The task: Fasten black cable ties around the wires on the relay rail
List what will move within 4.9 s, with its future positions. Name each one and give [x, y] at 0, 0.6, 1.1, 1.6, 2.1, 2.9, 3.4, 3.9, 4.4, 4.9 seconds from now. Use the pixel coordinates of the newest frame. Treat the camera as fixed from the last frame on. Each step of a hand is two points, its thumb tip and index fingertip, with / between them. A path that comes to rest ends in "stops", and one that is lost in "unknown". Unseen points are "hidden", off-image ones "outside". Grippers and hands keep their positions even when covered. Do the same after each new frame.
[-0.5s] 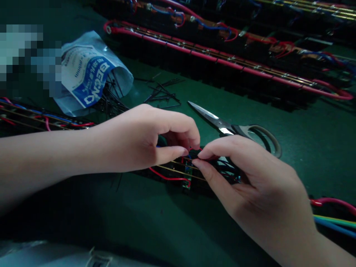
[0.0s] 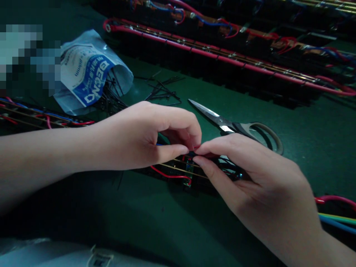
short thin red wire: [191, 151] [190, 151] [191, 153] [194, 153] [195, 153] [203, 152] [200, 151] [199, 146] stops
left hand: [184, 148]/[195, 150] [184, 150]/[193, 153] [187, 150]/[192, 155] [186, 152]/[193, 160] [187, 151]/[190, 159] [195, 151]/[191, 153] [188, 147]/[191, 152] [196, 138]/[189, 146] [198, 143]/[193, 146] [189, 144]/[187, 148]
right hand: [200, 155]/[196, 153] [194, 160]/[189, 152] [205, 151]/[195, 157] [205, 151]/[197, 159] [212, 149]/[202, 158] [210, 147]/[201, 157] [210, 151]/[206, 160] [214, 147]/[202, 153] [212, 148]/[200, 153] [210, 150]/[199, 155]

